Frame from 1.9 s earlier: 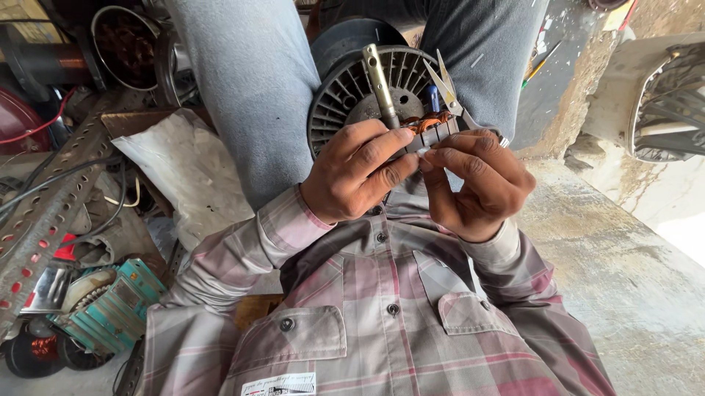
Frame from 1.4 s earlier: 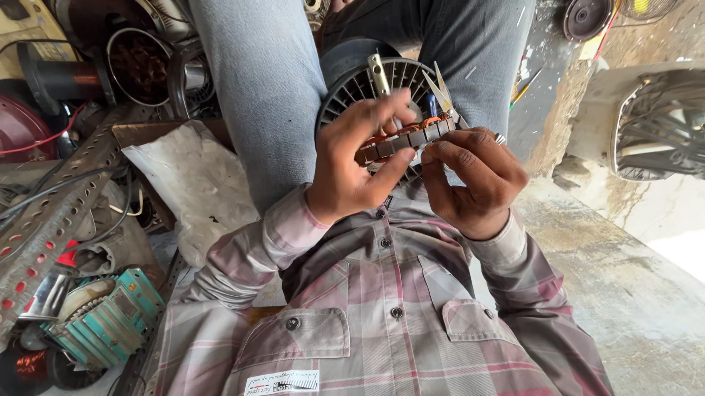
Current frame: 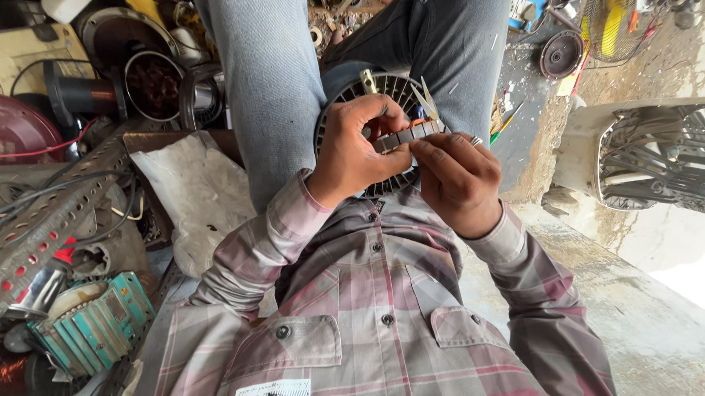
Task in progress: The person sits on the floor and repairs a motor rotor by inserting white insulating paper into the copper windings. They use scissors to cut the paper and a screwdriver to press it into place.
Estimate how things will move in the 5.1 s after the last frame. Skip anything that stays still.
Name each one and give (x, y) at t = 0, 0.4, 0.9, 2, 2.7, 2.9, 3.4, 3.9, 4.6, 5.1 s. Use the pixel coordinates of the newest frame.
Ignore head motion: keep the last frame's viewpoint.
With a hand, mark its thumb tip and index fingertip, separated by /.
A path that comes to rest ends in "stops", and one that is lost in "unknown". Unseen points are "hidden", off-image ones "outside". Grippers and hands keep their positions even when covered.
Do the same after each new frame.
small white insulating paper piece: hidden hidden hidden hidden hidden hidden (379, 207) (397, 213) (411, 247) (409, 237)
left hand: (408, 143)/(395, 127) (404, 142)/(389, 131) (402, 153)/(388, 138) (423, 165)/(402, 176) (292, 177)/(298, 160) (322, 202)/(321, 195) (388, 214)/(375, 205) (392, 215)/(393, 215) (415, 253)/(406, 248) (410, 237)/(403, 225)
right hand: (427, 152)/(415, 143) (424, 152)/(414, 142) (420, 153)/(420, 150) (429, 183)/(447, 172) (367, 197)/(371, 185) (356, 197)/(365, 186) (386, 211)/(385, 198) (402, 213)/(401, 201) (418, 246)/(418, 239) (408, 227)/(413, 225)

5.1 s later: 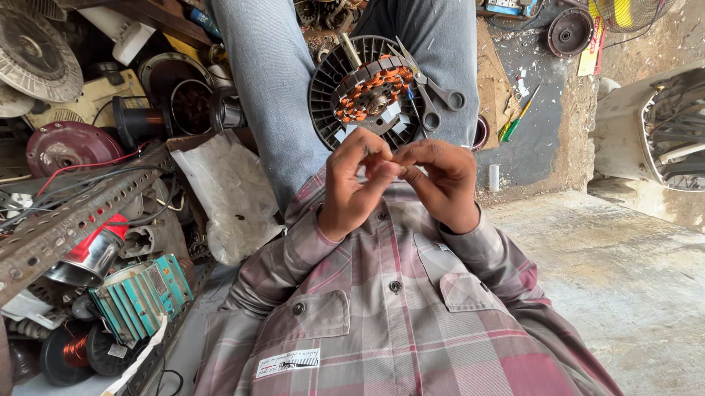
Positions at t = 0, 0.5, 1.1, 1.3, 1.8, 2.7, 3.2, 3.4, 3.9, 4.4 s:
copper-wound motor rotor with shaft: (372, 89) (372, 89) (372, 89) (372, 89) (372, 89) (383, 103) (374, 92) (368, 120) (385, 120) (381, 111)
small white insulating paper piece: (399, 174) (395, 164) (403, 163) (405, 169) (389, 139) (435, 89) (435, 104) (435, 109) (435, 122) (401, 121)
left hand: (394, 165)/(390, 160) (393, 162)/(391, 160) (397, 159)/(398, 162) (400, 165)/(397, 165) (391, 140)/(384, 133) (383, 124)/(386, 114) (384, 131)/(384, 112) (403, 167)/(380, 129) (393, 131)/(395, 107) (389, 122)/(388, 95)
right hand: (399, 168)/(402, 163) (402, 170)/(415, 151) (410, 166)/(406, 160) (410, 169)/(408, 164) (406, 141)/(405, 135) (435, 82)/(434, 81) (422, 57)/(421, 58) (406, 104)/(402, 104) (437, 123)/(437, 115) (416, 119)/(419, 113)

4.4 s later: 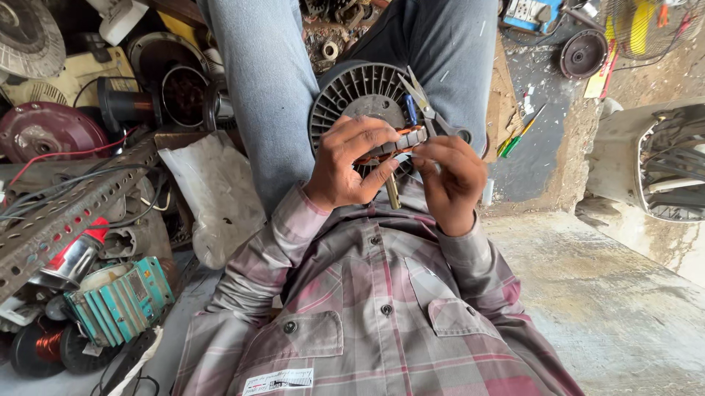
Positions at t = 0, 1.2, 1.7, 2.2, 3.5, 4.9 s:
left hand: (392, 160)/(394, 134) (388, 161)/(386, 146) (388, 158)/(383, 143) (386, 153)/(382, 139) (398, 177)/(394, 156) (388, 176)/(380, 155)
right hand: (421, 157)/(424, 154) (415, 160)/(409, 156) (407, 158)/(403, 153) (408, 151)/(402, 146) (415, 187)/(431, 171) (409, 161)/(408, 129)

